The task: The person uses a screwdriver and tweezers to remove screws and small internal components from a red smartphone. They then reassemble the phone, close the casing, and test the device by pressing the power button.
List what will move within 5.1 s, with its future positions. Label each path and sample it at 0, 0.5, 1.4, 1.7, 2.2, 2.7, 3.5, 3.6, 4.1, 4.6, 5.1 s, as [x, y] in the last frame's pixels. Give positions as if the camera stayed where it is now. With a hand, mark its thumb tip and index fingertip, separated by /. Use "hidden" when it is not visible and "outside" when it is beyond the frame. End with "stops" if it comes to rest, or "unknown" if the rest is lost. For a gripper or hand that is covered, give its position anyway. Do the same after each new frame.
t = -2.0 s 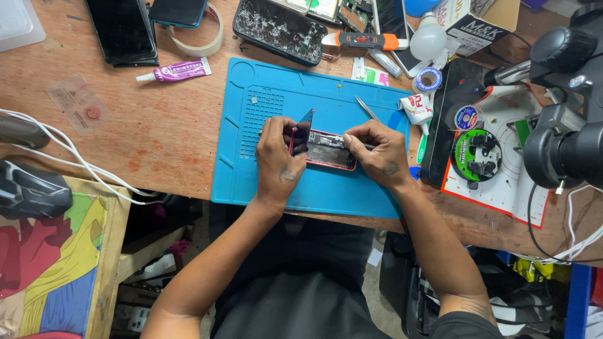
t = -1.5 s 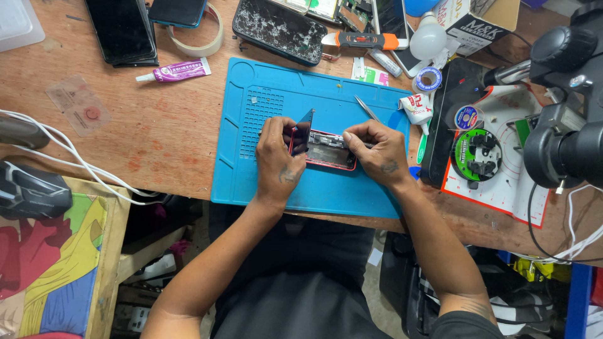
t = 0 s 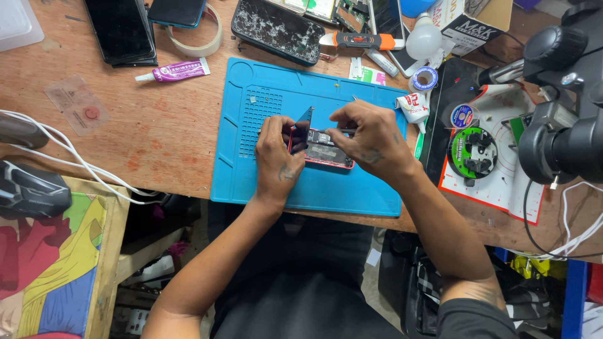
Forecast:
red smartphone with open screen: [321, 148] [317, 149] [317, 150] [321, 148] [323, 150] [308, 146] [319, 147] [321, 145] stops
silver screwdriver with red cap: [341, 131] [328, 120] [328, 117] [343, 117] [378, 110] [330, 143] [335, 165] [338, 175] [404, 71] [364, 53] [357, 53]
left hand: [312, 144]/[295, 127] [316, 147]/[294, 124] [316, 146]/[294, 128] [306, 143]/[294, 127] [301, 146]/[299, 100] [301, 168]/[299, 124] [307, 170]/[303, 117] stops
right hand: [329, 130]/[333, 120] [313, 125]/[314, 97] [318, 122]/[318, 101] [333, 115]/[345, 96] [386, 107]/[407, 65] [327, 151]/[317, 123] [318, 174]/[335, 167] [320, 186]/[331, 174] [401, 62]/[398, 59] [363, 51]/[380, 27] [357, 51]/[370, 29]

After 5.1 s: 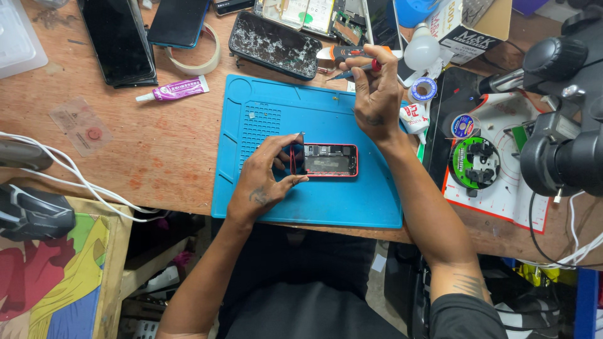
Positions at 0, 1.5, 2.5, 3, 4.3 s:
silver screwdriver with red cap: [354, 72] [337, 143] [335, 143] [359, 126] hidden
right hand: [355, 69]/[367, 48] [347, 138]/[354, 117] [344, 139]/[350, 118] [361, 124]/[373, 112] [358, 153]/[334, 132]

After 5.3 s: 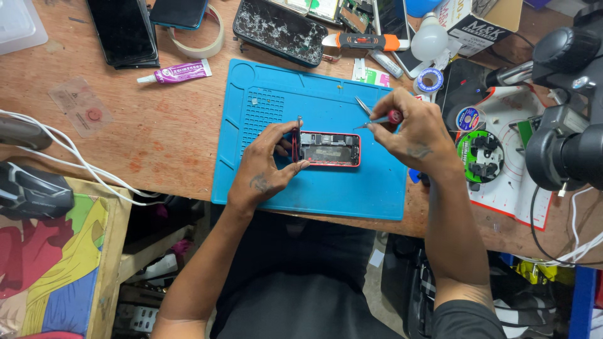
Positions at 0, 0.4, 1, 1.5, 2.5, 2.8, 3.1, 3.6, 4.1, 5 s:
silver screwdriver with red cap: [379, 121] [374, 110] [366, 109] [355, 107] [359, 103] [369, 125] [369, 140] [379, 141] [395, 141] [384, 130]
right hand: [371, 129]/[379, 113] [364, 113]/[388, 80] [354, 118]/[386, 88] [344, 115]/[369, 90] [348, 110]/[375, 87] [358, 125]/[371, 123] [367, 143]/[351, 121] [375, 147]/[358, 127] [388, 146]/[381, 133] [376, 138]/[379, 130]

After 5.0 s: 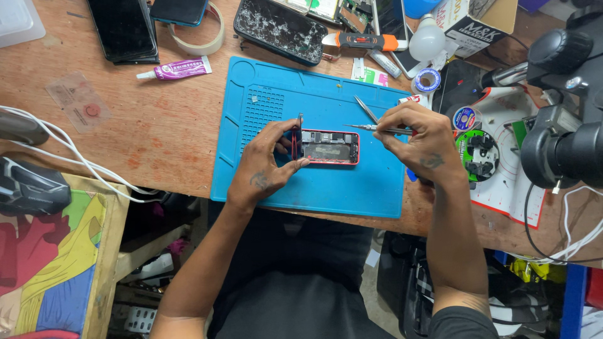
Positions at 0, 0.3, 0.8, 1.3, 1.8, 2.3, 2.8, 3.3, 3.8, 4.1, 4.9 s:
red smartphone with open screen: [325, 147] [325, 147] [319, 147] [319, 147] [318, 147] [309, 147] [305, 147] [304, 148] [302, 148] [302, 148] [327, 143]
silver screwdriver with red cap: [384, 129] [361, 142] [342, 145] [341, 145] [340, 147] [324, 143] [315, 135] [313, 135] [309, 132] [310, 133] [358, 99]
right hand: [376, 136]/[379, 129] [354, 147]/[358, 141] [340, 151]/[341, 147] [338, 152]/[338, 147] [339, 154]/[337, 148] [323, 150]/[322, 135] [308, 142]/[309, 119] [314, 145]/[310, 127] [305, 142]/[307, 127] [310, 140]/[313, 130] [368, 109]/[366, 93]

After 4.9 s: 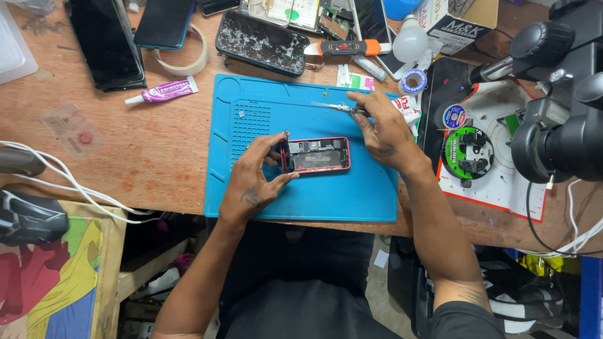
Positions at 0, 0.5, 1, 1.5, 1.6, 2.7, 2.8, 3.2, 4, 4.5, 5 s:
red smartphone with open screen: [316, 154] [316, 164] [317, 174] [316, 174] [316, 175] [317, 175] [317, 176] [315, 176] stops
silver screwdriver with red cap: [344, 108] [348, 89] [345, 113] [330, 127] [330, 123] [367, 136] [367, 136] [362, 144] [328, 166] stops
left hand: [301, 179]/[286, 133] [297, 187]/[285, 143] [299, 197]/[289, 149] stops
right hand: [354, 117]/[350, 102] [357, 101]/[357, 92] [347, 118]/[348, 112] [334, 128]/[330, 124] [336, 124]/[331, 119] [363, 141]/[362, 129] [362, 141]/[362, 129] [358, 152]/[358, 140] [323, 172]/[323, 161] stops

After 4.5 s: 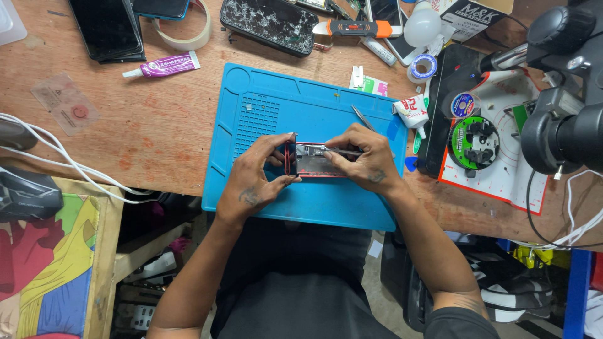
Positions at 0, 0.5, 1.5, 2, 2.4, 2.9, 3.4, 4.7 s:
red smartphone with open screen: [315, 161] [315, 161] [310, 160] [311, 161] [311, 160] [304, 161] [302, 160] [322, 160]
silver screwdriver with red cap: [333, 151] [333, 151] [326, 146] [329, 146] [329, 146] [317, 147] [307, 139] [350, 105]
right hand: [328, 156]/[328, 145] [328, 156]/[328, 145] [322, 157]/[314, 144] [325, 156]/[317, 144] [323, 157]/[316, 145] [320, 158]/[312, 141] [302, 140]/[299, 117] [358, 112]/[360, 105]

